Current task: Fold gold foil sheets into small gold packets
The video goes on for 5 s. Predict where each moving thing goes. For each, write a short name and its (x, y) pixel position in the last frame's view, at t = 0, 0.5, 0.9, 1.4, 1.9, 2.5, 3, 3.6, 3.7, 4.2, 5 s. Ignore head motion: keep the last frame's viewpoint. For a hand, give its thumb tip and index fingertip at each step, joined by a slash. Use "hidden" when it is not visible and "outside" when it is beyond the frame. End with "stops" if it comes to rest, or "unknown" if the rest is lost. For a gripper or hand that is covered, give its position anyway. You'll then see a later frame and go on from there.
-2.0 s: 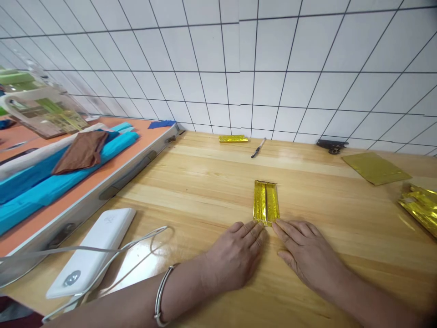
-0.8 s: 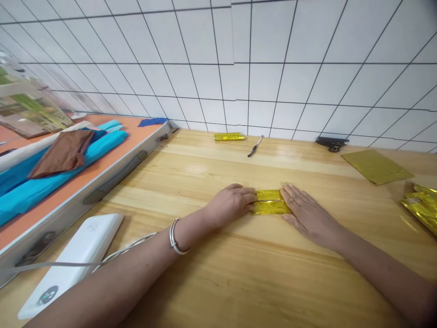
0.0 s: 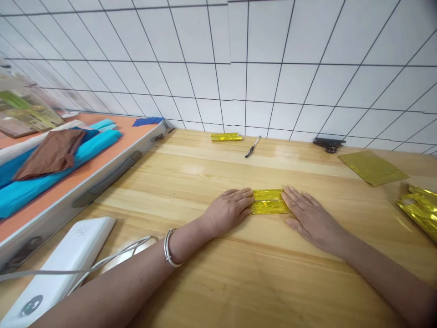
left hand: (251, 211)/(256, 201) (251, 214)/(257, 202) (250, 207)/(254, 200) (252, 212)/(256, 194) (250, 214)/(251, 212) (246, 217)/(250, 213) (246, 216)/(251, 213) (246, 219)/(257, 202) (245, 217)/(257, 200) (245, 216)/(247, 213) (249, 221)/(248, 217)
right hand: (287, 220)/(282, 194) (285, 221)/(282, 195) (290, 209)/(282, 193) (289, 215)/(284, 189) (296, 221)/(284, 203) (296, 220)/(284, 204) (297, 219)/(284, 205) (296, 219)/(284, 205) (296, 220)/(284, 203) (297, 219)/(288, 210) (300, 216)/(290, 212)

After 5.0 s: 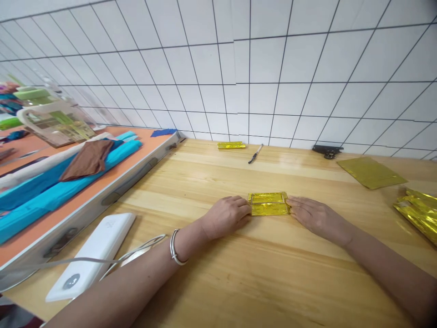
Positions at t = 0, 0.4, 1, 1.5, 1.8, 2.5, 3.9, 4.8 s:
left hand: (251, 217)/(250, 215) (250, 213)/(250, 215) (248, 209)/(250, 212) (247, 206)/(246, 209) (246, 207)/(246, 207) (262, 220)/(266, 217) (251, 214)/(260, 213) (249, 212)/(254, 210)
right hand: (298, 215)/(290, 212) (297, 214)/(288, 206) (295, 210)/(291, 209) (293, 206)/(294, 210) (293, 206)/(295, 209) (291, 215)/(280, 212) (298, 213)/(292, 214) (298, 210)/(291, 211)

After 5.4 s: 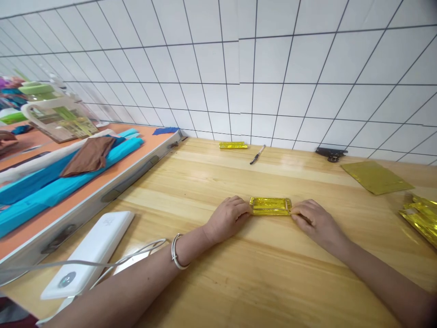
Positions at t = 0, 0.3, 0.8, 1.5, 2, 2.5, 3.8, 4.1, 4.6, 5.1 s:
folded gold foil sheet: (270, 206) (271, 206) (270, 205) (270, 204) (269, 205) (269, 205) (271, 211) (274, 210) (276, 208) (272, 197)
left hand: (250, 213)/(252, 216) (250, 209)/(252, 210) (250, 205)/(251, 207) (252, 207)/(254, 209) (256, 226)/(266, 217) (248, 228)/(261, 218) (264, 216)/(258, 207) (269, 234)/(267, 199) (278, 235)/(272, 199) (255, 199)/(269, 192)
right hand: (297, 216)/(292, 217) (296, 212)/(295, 216) (294, 211)/(295, 214) (291, 208)/(295, 209) (294, 213)/(287, 210) (307, 225)/(289, 212) (286, 248)/(278, 235) (262, 282)/(249, 267) (281, 191)/(271, 184) (297, 203)/(288, 192)

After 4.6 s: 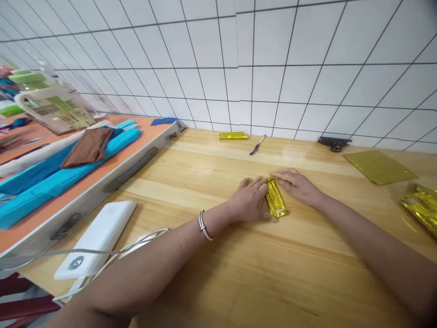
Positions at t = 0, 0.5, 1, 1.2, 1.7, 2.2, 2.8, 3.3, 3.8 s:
folded gold foil sheet: (276, 198) (271, 187) (276, 196) stops
left hand: (277, 223)/(272, 190) (254, 189)/(269, 182) (255, 190)/(262, 189) (254, 189)/(262, 187) (255, 184)/(258, 185) (253, 189)/(257, 191) (256, 196)/(259, 193) (256, 192)/(257, 191) (259, 192)/(267, 183)
right hand: (281, 182)/(271, 175) (297, 193)/(288, 182) (300, 187)/(292, 182) (299, 196)/(293, 190) (301, 194)/(295, 194) (304, 201)/(293, 195) (294, 204)/(294, 193) (301, 206)/(294, 197) (301, 207)/(293, 199)

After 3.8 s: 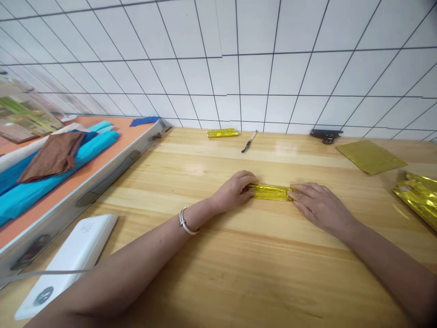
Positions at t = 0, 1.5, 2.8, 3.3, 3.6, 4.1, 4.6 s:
folded gold foil sheet: (270, 192) (274, 193) (285, 196) (285, 195) (277, 194) (271, 194) (271, 193)
left hand: (254, 192)/(261, 182) (269, 188)/(271, 185) (283, 211)/(295, 194) (282, 211)/(293, 195) (272, 195)/(283, 180) (246, 203)/(255, 198) (249, 202)/(252, 202)

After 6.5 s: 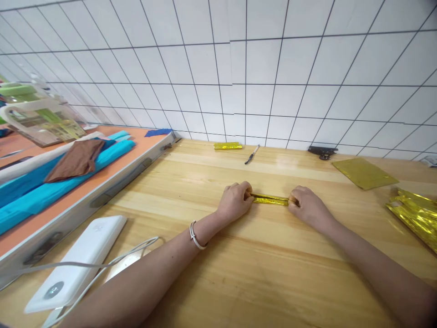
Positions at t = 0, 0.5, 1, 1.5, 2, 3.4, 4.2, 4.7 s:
left hand: (251, 198)/(252, 194) (253, 198)/(253, 200) (251, 204)/(256, 200) (252, 207)/(257, 202) (256, 210)/(259, 207) (255, 208)/(268, 203) (257, 208)/(264, 204) (253, 202)/(256, 201)
right hand: (292, 202)/(294, 207) (293, 203)/(291, 202) (292, 203)/(288, 204) (293, 204)/(289, 205) (294, 211)/(275, 205) (297, 207)/(288, 206) (295, 206)/(288, 204) (291, 205)/(289, 204)

